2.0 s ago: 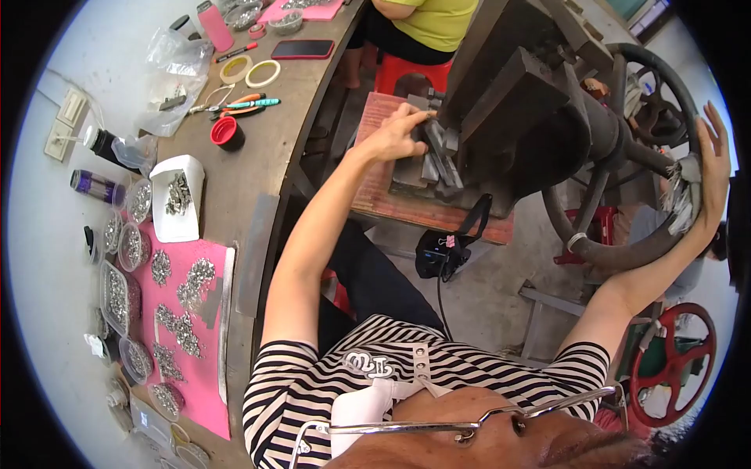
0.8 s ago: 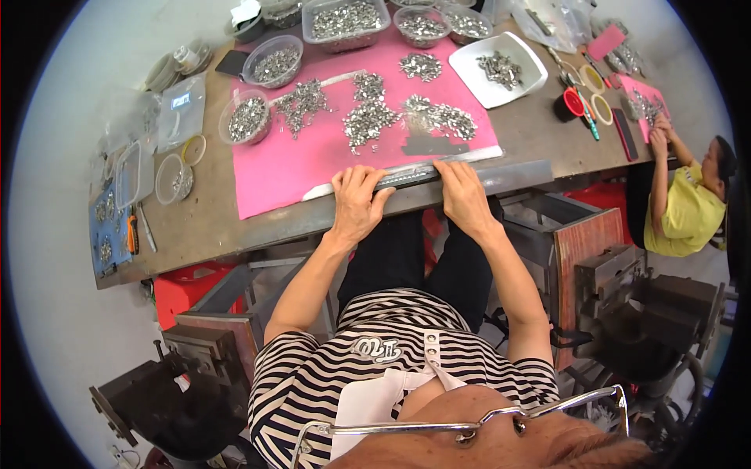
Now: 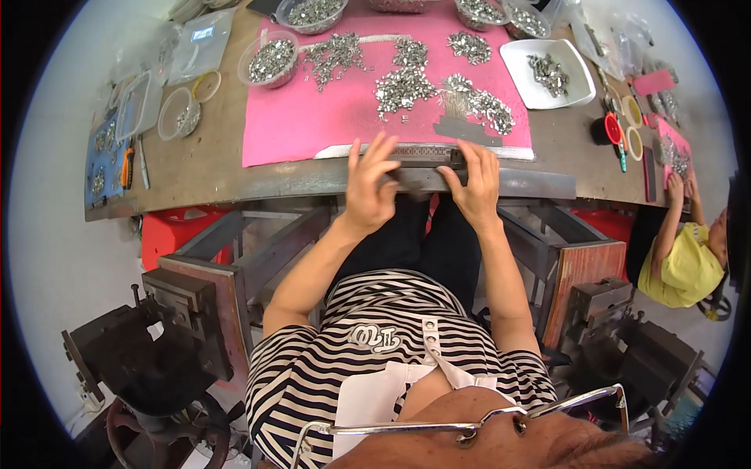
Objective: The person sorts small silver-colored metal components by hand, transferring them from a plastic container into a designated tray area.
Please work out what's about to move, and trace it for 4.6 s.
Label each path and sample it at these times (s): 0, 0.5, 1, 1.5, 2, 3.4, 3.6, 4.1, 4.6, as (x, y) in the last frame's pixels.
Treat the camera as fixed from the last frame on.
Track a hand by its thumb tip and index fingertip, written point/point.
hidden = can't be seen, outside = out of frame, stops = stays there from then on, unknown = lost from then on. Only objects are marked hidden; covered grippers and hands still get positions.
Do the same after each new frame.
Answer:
slotted steel jig base: (422, 155) (420, 155) (421, 154) (442, 156) (452, 161) (445, 159) (446, 158) (447, 157) (427, 159)
narrow steel jig cover bar: (408, 181) (334, 159) stops
left hand: (400, 176)/(393, 160) (398, 183)/(391, 163) (415, 166)/(400, 130) (431, 155)/(433, 136) (480, 121)/(482, 116) (435, 155)/(433, 145) (437, 152)/(434, 140) (439, 153)/(436, 142) (420, 149)/(424, 142)
right hand: (442, 167)/(460, 140) (446, 167)/(458, 147) (467, 147)/(461, 136) (501, 126)/(500, 120) (499, 135)/(496, 127) (481, 137)/(485, 135) (486, 126)/(495, 129) (488, 132)/(492, 132) (437, 155)/(440, 152)

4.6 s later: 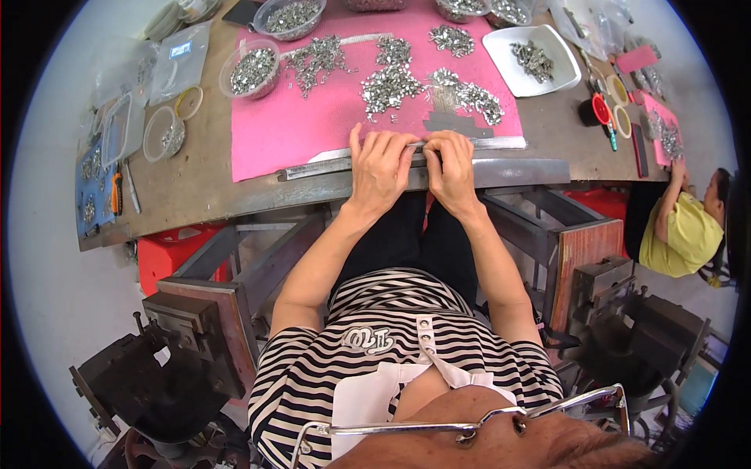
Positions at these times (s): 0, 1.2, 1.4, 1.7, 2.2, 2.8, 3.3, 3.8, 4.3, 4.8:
slotted steel jig base: (418, 156) (438, 154) (436, 153) (437, 153) (413, 154) (409, 155) (404, 157) (408, 156) (408, 155) (396, 156)
left hand: (410, 147)/(413, 139) (426, 156)/(420, 150) (425, 150)/(420, 143) (427, 146)/(422, 139) (393, 170)/(379, 148) (382, 172)/(371, 150) unknown
right hand: (427, 151)/(431, 148) (468, 83)/(469, 83) (469, 79)/(471, 80) (464, 121)/(468, 120) (458, 126)/(452, 122) (450, 144)/(456, 141) (440, 151)/(444, 148) (442, 150)/(443, 142) (441, 145)/(442, 141) (385, 115)/(382, 108)

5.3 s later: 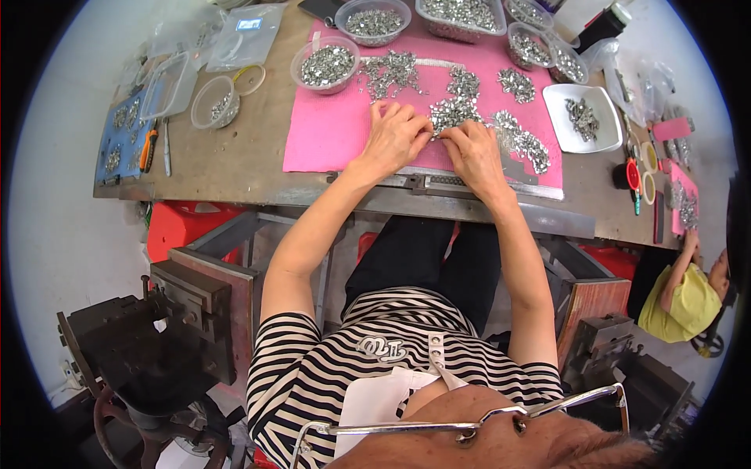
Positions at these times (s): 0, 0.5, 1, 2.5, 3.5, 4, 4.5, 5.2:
round clear plastic tub of silver pieces: (325, 66) (325, 66) (325, 66) (325, 66) (339, 68) (344, 69) stops
left hand: (426, 136)/(427, 129) (426, 134)/(425, 128) (414, 151)/(417, 144) (434, 186)/(433, 177) (314, 77)/(297, 56) (314, 64)/(314, 53) (310, 66)/(312, 51) (306, 66)/(312, 55)
right hand: (445, 142)/(444, 135) (439, 140)/(442, 137) (449, 153)/(449, 151) (459, 182)/(460, 177) (483, 182)/(483, 180) (394, 89)/(397, 75) (397, 124)/(391, 109) (378, 97)/(382, 61)

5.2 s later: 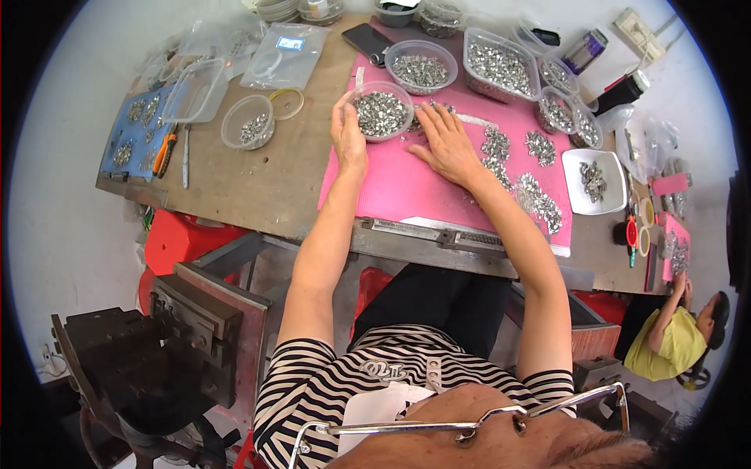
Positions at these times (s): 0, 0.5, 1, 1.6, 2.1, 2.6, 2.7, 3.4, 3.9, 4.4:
round clear plastic tub of silver pieces: (380, 113) (380, 114) (383, 113) (381, 113) (381, 113) (382, 113) (384, 113) (384, 116) (405, 133) (422, 135)
right hand: (410, 145)/(418, 110) (403, 133)/(409, 106) (421, 126)/(428, 100) (451, 138)/(456, 133) (448, 138)/(448, 135) (442, 132)/(439, 130) (440, 125)/(438, 123) (443, 148)/(437, 141) (442, 143)/(433, 138) (449, 147)/(439, 131)

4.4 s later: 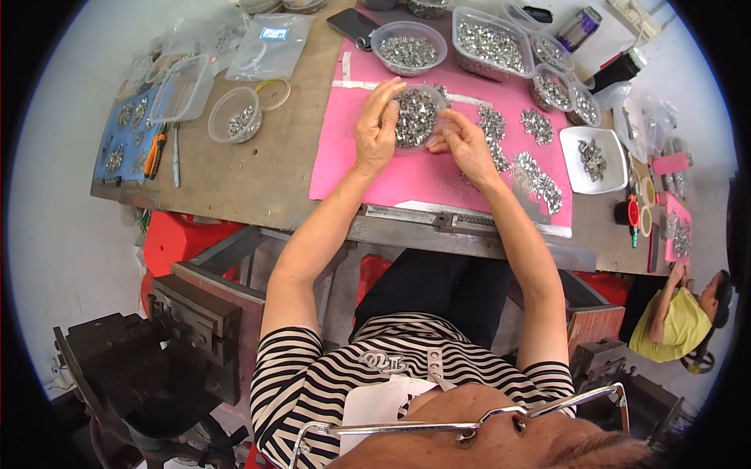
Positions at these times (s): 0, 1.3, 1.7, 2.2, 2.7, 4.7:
round clear plastic tub of silver pieces: (415, 116) (420, 119) (419, 118) (400, 109) (360, 92) (355, 91)
left hand: (396, 101)/(401, 83) (404, 109)/(407, 89) (405, 111)/(407, 90) (372, 90)/(379, 75) (329, 83)/(336, 72) (377, 181)/(379, 175)
right hand: (444, 127)/(433, 112) (446, 117)/(440, 108) (447, 116)/(441, 105) (433, 103)/(423, 94) (404, 83)/(401, 68) (470, 219)/(474, 215)

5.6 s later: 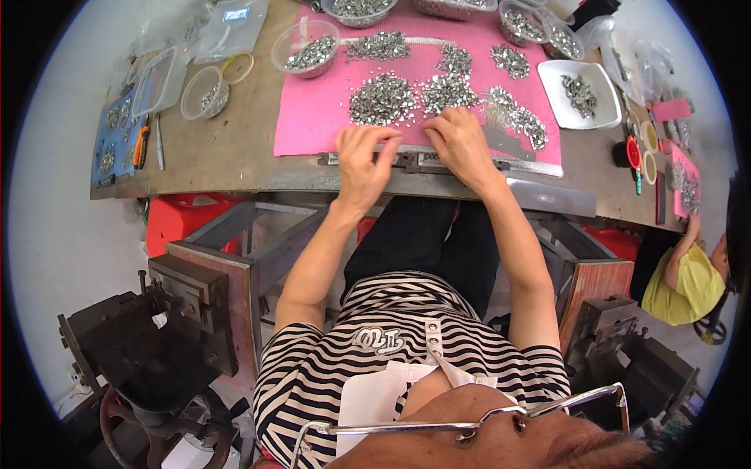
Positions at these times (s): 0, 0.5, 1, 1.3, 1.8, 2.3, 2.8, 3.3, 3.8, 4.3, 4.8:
left hand: (399, 143)/(394, 136) (384, 139)/(381, 134) (385, 139)/(384, 135) (383, 139)/(379, 136) (384, 138)/(382, 137) (437, 159)/(437, 153) (442, 163)/(442, 157) (363, 141)/(363, 135) (338, 132)/(336, 127) (330, 131)/(326, 127) (329, 132)/(327, 128)
right hand: (431, 129)/(430, 123) (447, 147)/(447, 141) (448, 159)/(448, 155) (421, 123)/(420, 120) (450, 131)/(454, 130) (455, 163)/(456, 157) (453, 138)/(454, 132) (415, 119)/(415, 115) (452, 139)/(452, 136) (462, 164)/(462, 158) (408, 124)/(414, 121)

